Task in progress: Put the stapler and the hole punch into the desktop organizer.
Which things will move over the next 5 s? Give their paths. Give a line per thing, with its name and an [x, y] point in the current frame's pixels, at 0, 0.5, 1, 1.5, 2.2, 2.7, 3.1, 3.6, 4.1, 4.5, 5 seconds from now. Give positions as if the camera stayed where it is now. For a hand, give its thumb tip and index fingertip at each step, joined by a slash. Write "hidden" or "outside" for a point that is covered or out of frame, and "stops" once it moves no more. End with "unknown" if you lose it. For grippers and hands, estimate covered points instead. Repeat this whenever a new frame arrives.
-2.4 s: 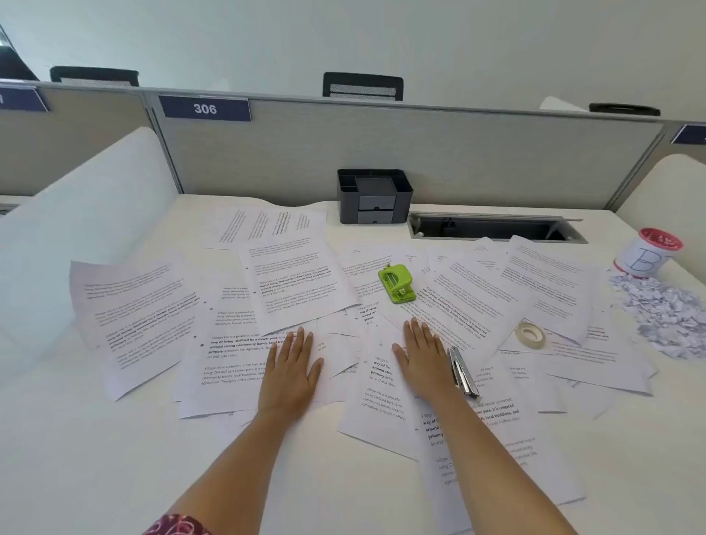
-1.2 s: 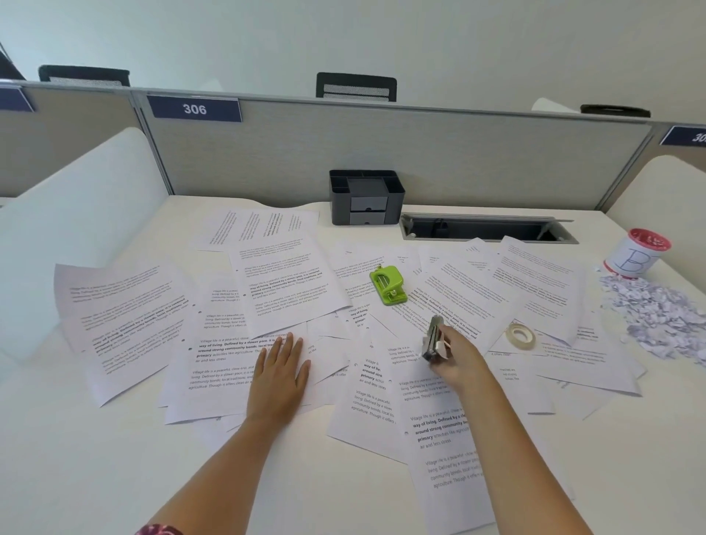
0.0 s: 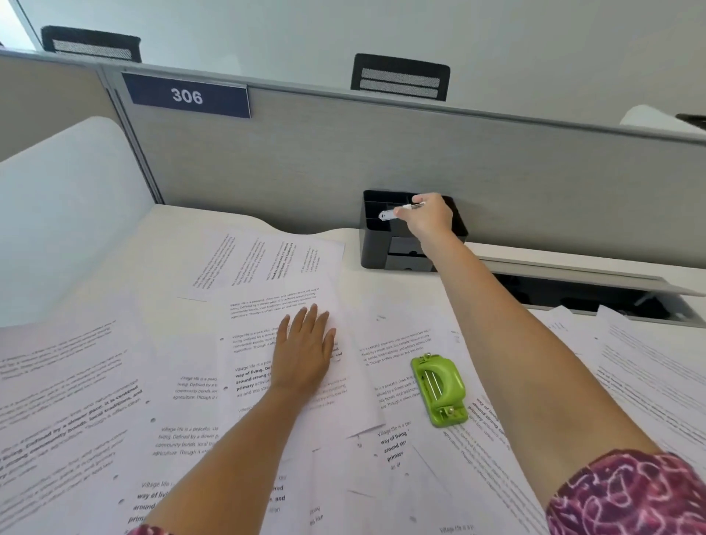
silver stapler: [398, 211] [378, 216] [380, 221] stops
green hole punch: [439, 388] [439, 388] [439, 388] [439, 388] [426, 344] [449, 247] [468, 210] [450, 222] [454, 228] stops
left hand: [330, 327]/[321, 318] [327, 330]/[322, 308] [328, 329]/[322, 309] [327, 330]/[321, 309] [328, 332]/[321, 311] [330, 332]/[321, 312] [329, 332]/[321, 312] [330, 333]/[321, 311] [332, 332]/[322, 310] [334, 363]/[327, 337] [347, 450]/[338, 406]
right hand: [397, 207]/[415, 199] [379, 220]/[385, 212] [380, 217]/[387, 206] [414, 328]/[432, 333] [421, 330]/[435, 326] [460, 230]/[469, 230] [468, 202]/[491, 196] [460, 220]/[461, 218] [463, 244]/[462, 239] [483, 328]/[491, 305] [586, 460]/[598, 429]

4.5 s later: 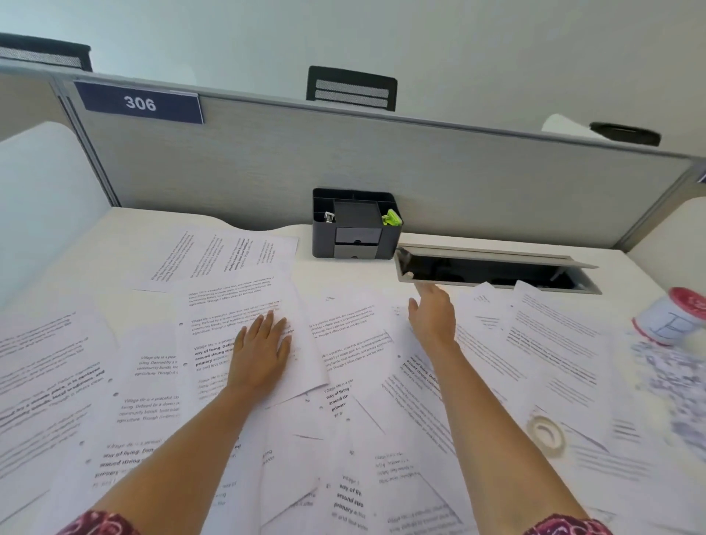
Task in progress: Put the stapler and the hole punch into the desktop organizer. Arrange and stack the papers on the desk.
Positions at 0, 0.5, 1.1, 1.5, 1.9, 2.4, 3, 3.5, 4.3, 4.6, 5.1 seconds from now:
roll of masking tape: [546, 435] [546, 435] [492, 366] [458, 323] [387, 242] [358, 203] [356, 208] stops
printed white paper sheaf: [246, 334] [246, 334] [246, 334] [246, 334] [246, 334] [246, 334] [246, 334] [246, 334] [246, 334] [246, 334] [261, 347]
printed white paper sheet: [154, 441] [154, 441] [154, 441] [154, 441] [154, 441] [154, 441] [154, 441] [154, 441] [154, 441] [154, 441] [176, 431]
left hand: [286, 337]/[281, 317] [296, 403]/[289, 370] [306, 422]/[298, 386] [302, 375]/[295, 348] [297, 308]/[291, 289] [295, 296]/[288, 277] [296, 296]/[288, 278] [293, 296]/[286, 281] [226, 380]/[196, 356] [224, 389]/[206, 360] [202, 397]/[182, 366]
right hand: [416, 300]/[423, 281] [496, 399]/[506, 374] [526, 421]/[530, 401] [454, 328]/[462, 307] [384, 243]/[388, 226] [353, 203]/[359, 190] [358, 212]/[360, 205] [353, 234]/[356, 223] [301, 368]/[317, 342] [295, 374]/[322, 346] [310, 361]/[328, 342]

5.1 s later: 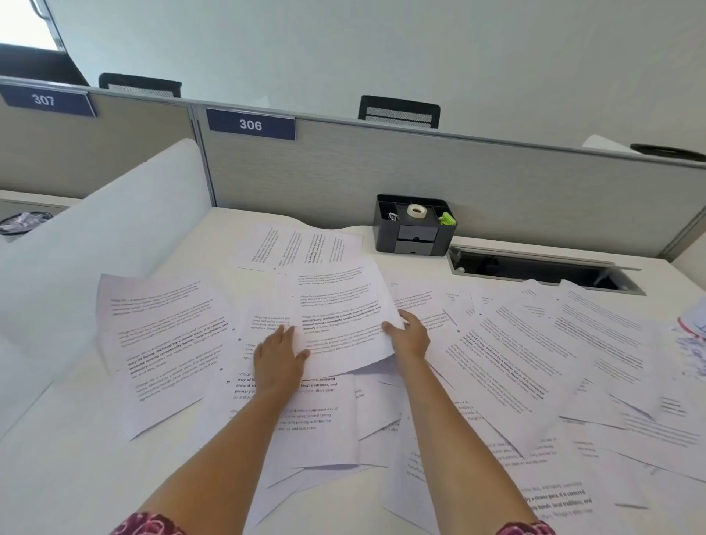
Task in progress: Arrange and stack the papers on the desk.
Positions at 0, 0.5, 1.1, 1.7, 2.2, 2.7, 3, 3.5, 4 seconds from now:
printed white paper sheaf: [342, 314] [356, 340] [385, 337] [350, 396] [346, 372] [346, 357] [349, 356] [353, 353] [370, 358]
printed white paper sheet: [276, 374] [288, 372] [283, 336] [342, 305] [343, 368] hidden hidden hidden hidden
printed white paper sheet: [168, 344] [168, 344] [168, 344] [168, 344] [168, 344] [217, 328] [221, 328] [236, 308] [371, 272]
left hand: [303, 345]/[285, 322] [259, 369]/[208, 372] [218, 313]/[219, 312] [266, 315]/[263, 308] [268, 370]/[270, 346] [254, 362]/[250, 362] [209, 358]/[175, 348] [175, 335]/[177, 325] [297, 308]/[294, 299]
right hand: [386, 325]/[398, 313] [403, 351]/[414, 336] [440, 370]/[442, 360] [402, 381]/[404, 380] [389, 390]/[391, 381] [391, 390]/[398, 375] [393, 390]/[398, 376] [397, 390]/[403, 374] [418, 380]/[422, 362]

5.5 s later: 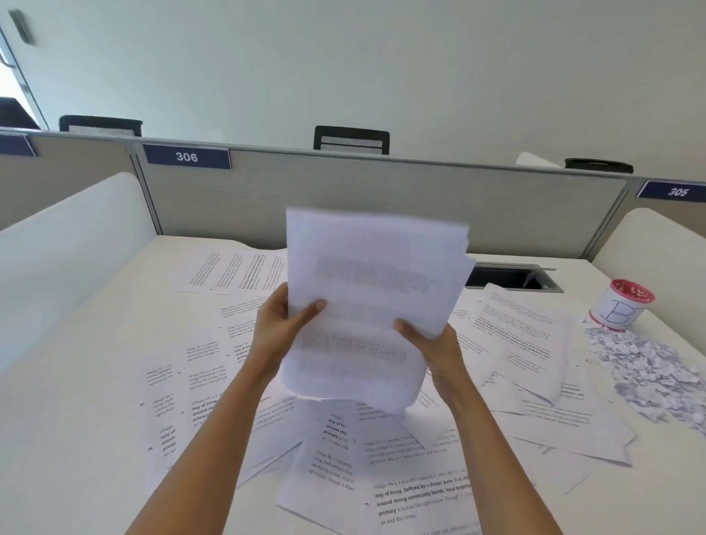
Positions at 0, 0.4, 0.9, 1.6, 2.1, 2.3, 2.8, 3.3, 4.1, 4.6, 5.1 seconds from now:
printed white paper sheaf: [367, 309] [350, 324] [346, 325] [356, 318] [345, 270] [373, 275] [364, 339] [366, 326] [380, 319] [366, 370] [387, 339]
printed white paper sheet: [565, 413] [565, 413] [565, 413] [565, 413] [565, 413] [565, 413] [565, 413] [565, 413] [565, 413] [565, 413] [528, 400]
left hand: [323, 303]/[315, 288] [305, 261]/[308, 263] [306, 274]/[304, 279] [323, 310]/[321, 300] [297, 292]/[287, 277] [279, 305]/[269, 285] [298, 305]/[293, 295] [298, 307]/[296, 299] [339, 343]/[328, 336] [320, 387]/[321, 373] [334, 368]/[333, 344]
right hand: [391, 324]/[398, 306] [404, 284]/[405, 276] [411, 275]/[410, 267] [387, 325]/[391, 315] [401, 309]/[407, 296] [428, 311]/[437, 298] [429, 319]/[433, 309] [424, 324]/[428, 314] [417, 343]/[425, 339] [496, 379]/[509, 367] [477, 395]/[483, 374]

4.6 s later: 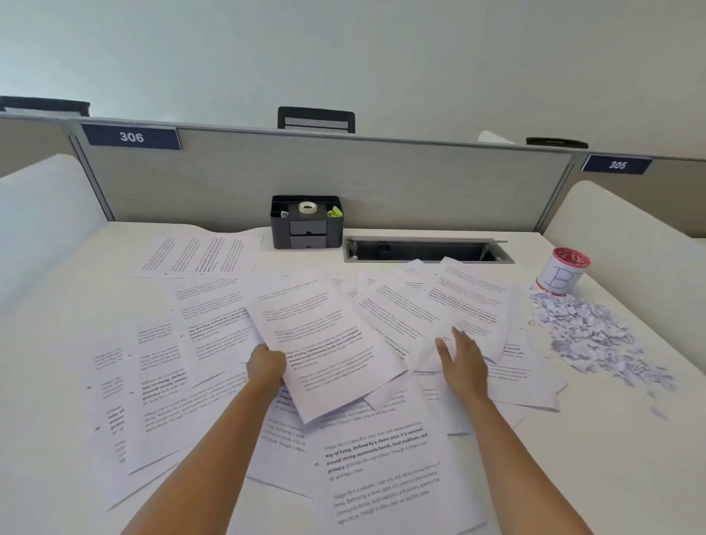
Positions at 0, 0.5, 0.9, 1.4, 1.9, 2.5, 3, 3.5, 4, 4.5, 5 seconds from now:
printed white paper sheaf: [321, 342] [340, 311] [347, 333] [350, 337] [350, 338] [350, 342] [350, 343] [350, 344] [352, 334] [363, 290] [375, 286]
printed white paper sheet: [507, 373] [477, 361] [451, 353] [453, 348] [489, 237] [418, 299] [423, 296] [441, 241] [354, 328] hidden hidden
printed white paper sheet: [469, 304] [469, 304] [469, 304] [469, 304] [469, 304] [443, 300] [432, 297] [447, 238] hidden hidden hidden
left hand: [274, 360]/[277, 348] [286, 341]/[286, 319] [296, 348]/[298, 329] [299, 343]/[303, 326] [300, 343]/[301, 326] [299, 341]/[299, 327] [300, 341]/[300, 328] [299, 338]/[298, 326] [297, 324]/[298, 328] [314, 292]/[318, 287] [345, 258]/[340, 246]
right hand: [442, 343]/[455, 331] [426, 359]/[433, 340] [462, 342]/[490, 339] [477, 324]/[484, 319] [539, 235]/[546, 226] [440, 312]/[465, 311] [454, 311]/[463, 305] [479, 244]/[483, 227] [397, 340]/[396, 323] [394, 301]/[391, 296] [409, 273]/[406, 267]

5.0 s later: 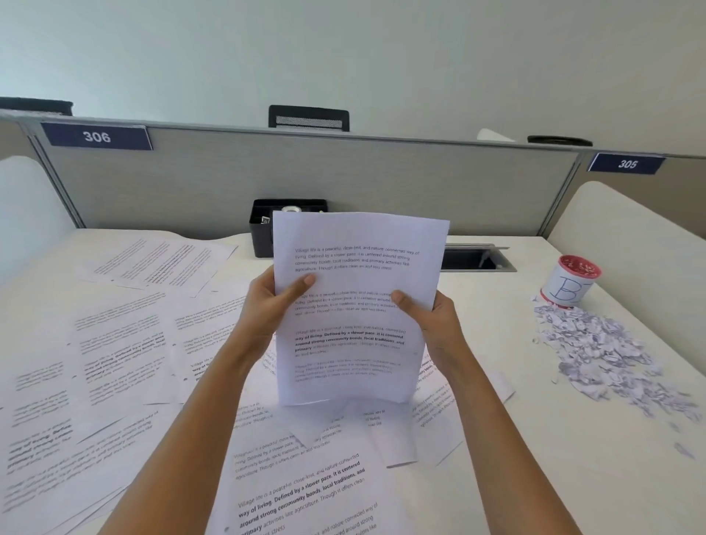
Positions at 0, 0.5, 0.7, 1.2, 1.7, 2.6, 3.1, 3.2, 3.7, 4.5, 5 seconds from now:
printed white paper sheaf: [353, 308] [351, 302] [313, 248] [331, 245] [358, 313] [332, 314] [330, 350] [329, 350] [330, 350] [332, 357] [313, 342]
printed white paper sheet: [445, 389] [445, 389] [445, 389] [445, 389] [445, 389] [445, 389] [441, 386] [442, 386] [466, 287] [333, 345] [313, 335]
left hand: [316, 276]/[312, 262] [324, 285]/[322, 277] [281, 258]/[278, 248] [283, 265]/[272, 249] [283, 284]/[281, 274] [291, 347]/[290, 330] [277, 370]/[283, 350] [277, 370]/[282, 349] [276, 370]/[282, 349] [277, 353]/[282, 348] [253, 360]/[255, 344]
right hand: [394, 293]/[391, 284] [385, 308]/[383, 295] [399, 310]/[397, 301] [395, 294]/[395, 275] [415, 305]/[420, 294] [394, 320]/[392, 327] [435, 366]/[458, 348] [442, 359]/[460, 345] [499, 278]/[504, 273] [380, 342]/[376, 336] [409, 349]/[411, 336]

